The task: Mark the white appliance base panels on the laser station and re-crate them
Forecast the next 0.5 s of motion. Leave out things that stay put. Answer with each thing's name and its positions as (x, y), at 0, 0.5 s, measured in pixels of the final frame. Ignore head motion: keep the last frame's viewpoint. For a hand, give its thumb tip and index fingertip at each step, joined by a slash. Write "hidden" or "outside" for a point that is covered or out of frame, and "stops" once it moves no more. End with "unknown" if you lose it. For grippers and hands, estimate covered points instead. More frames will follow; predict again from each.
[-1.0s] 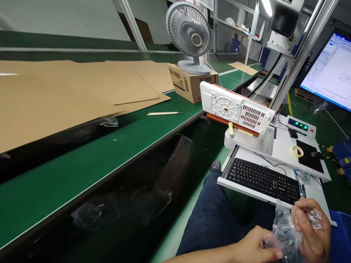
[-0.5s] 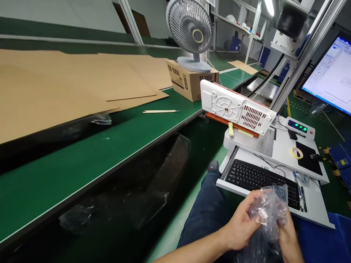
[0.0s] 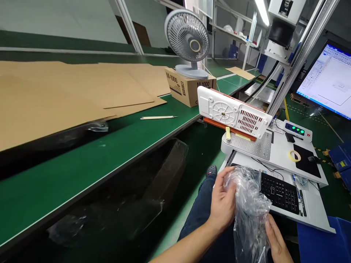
clear plastic bag: (250, 210) (265, 219)
left hand: (235, 180)/(234, 170) (260, 233)/(271, 215)
right hand: (267, 223)/(263, 213) (270, 212)/(264, 203)

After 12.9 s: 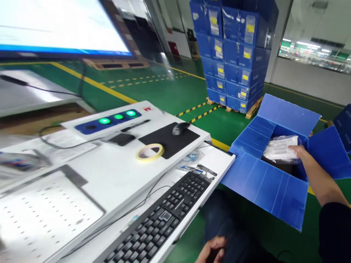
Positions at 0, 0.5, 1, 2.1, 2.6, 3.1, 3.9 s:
white appliance base panel: (281, 150) (312, 109) hidden outside hidden hidden hidden
clear plastic bag: (280, 148) (311, 106) hidden outside hidden hidden (91, 229)
right hand: (285, 146)/(290, 147) (329, 100)/outside unknown

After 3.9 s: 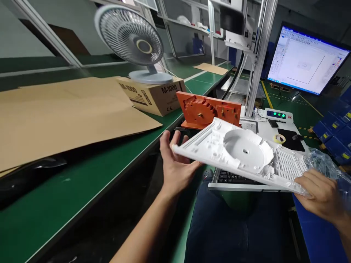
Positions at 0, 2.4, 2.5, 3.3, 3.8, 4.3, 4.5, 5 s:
white appliance base panel: (244, 155) (199, 136) (205, 122) (212, 111) stops
clear plastic bag: (325, 167) (248, 172) (251, 167) (252, 156) (253, 157) (263, 165) (264, 167) (318, 228)
left hand: (209, 162)/(173, 133) (154, 144)/(137, 140) (161, 124)/(146, 118) unknown
right hand: (299, 184)/(296, 187) (238, 140)/(243, 138) (238, 129)/(245, 129) (237, 119)/(242, 120) (237, 119)/(243, 118) (241, 121)/(247, 118) (249, 123)/(255, 123) (319, 193)/(317, 192)

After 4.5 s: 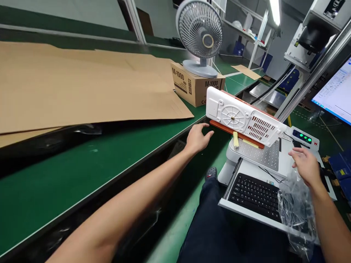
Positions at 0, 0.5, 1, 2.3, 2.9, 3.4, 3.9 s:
clear plastic bag: (297, 212) outside outside outside (289, 258) (293, 245) (297, 200)
left hand: (213, 132)/(209, 126) (277, 214)/(274, 201) (304, 244)/(297, 219) outside outside/(280, 236) (283, 258)/(285, 228) (236, 152)/(231, 146)
right hand: (290, 151)/(292, 150) outside outside outside/(291, 247) (295, 249)/(296, 234) (293, 238)/(294, 230) (298, 195)/(302, 190)

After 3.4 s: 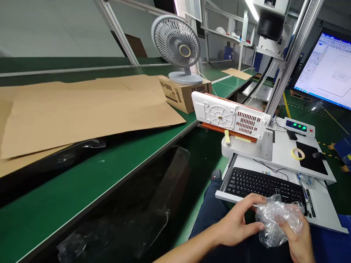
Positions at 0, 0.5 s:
clear plastic bag: (278, 220) (287, 182)
left hand: (264, 230)/(267, 205) (220, 144)/(217, 141)
right hand: (278, 215)/(283, 209) (285, 177)/(291, 173)

